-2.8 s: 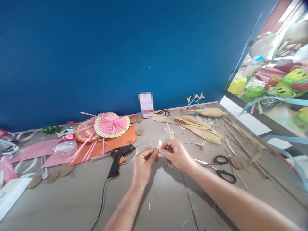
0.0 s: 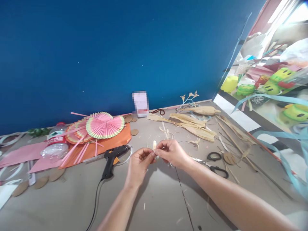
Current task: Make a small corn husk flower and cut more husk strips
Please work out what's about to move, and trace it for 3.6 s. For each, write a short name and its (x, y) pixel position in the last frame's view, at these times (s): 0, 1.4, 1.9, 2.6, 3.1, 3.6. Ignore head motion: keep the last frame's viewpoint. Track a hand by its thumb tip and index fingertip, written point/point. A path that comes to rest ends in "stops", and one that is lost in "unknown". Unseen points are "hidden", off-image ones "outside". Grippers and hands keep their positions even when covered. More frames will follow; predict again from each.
small corn husk flower bud: (154, 146) (74, 135) (67, 132) (106, 130) (141, 137) (142, 140)
black hot glue gun: (113, 156) (114, 155) (122, 156) (144, 140) (166, 147) hidden
left hand: (156, 153)/(154, 154) (85, 141)/(81, 141) (79, 137)/(74, 138) (111, 135)/(111, 136) (145, 143)/(145, 145) (145, 146)/(145, 148)
right hand: (155, 151)/(157, 154) (96, 193)/(103, 171) (132, 173)/(132, 169) (147, 152)/(145, 142) (161, 154)/(163, 156) unknown

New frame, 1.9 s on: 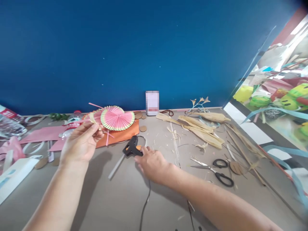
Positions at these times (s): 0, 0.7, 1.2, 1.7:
small corn husk flower bud: (92, 119) (123, 122) (153, 133) (153, 136)
black hot glue gun: (132, 148) (154, 137) (175, 146) hidden
left hand: (101, 125)/(97, 125) (127, 127)/(126, 128) (156, 139)/(156, 142) (156, 142)/(155, 144)
right hand: (140, 166)/(139, 162) (156, 147)/(155, 138) (171, 151)/(172, 154) unknown

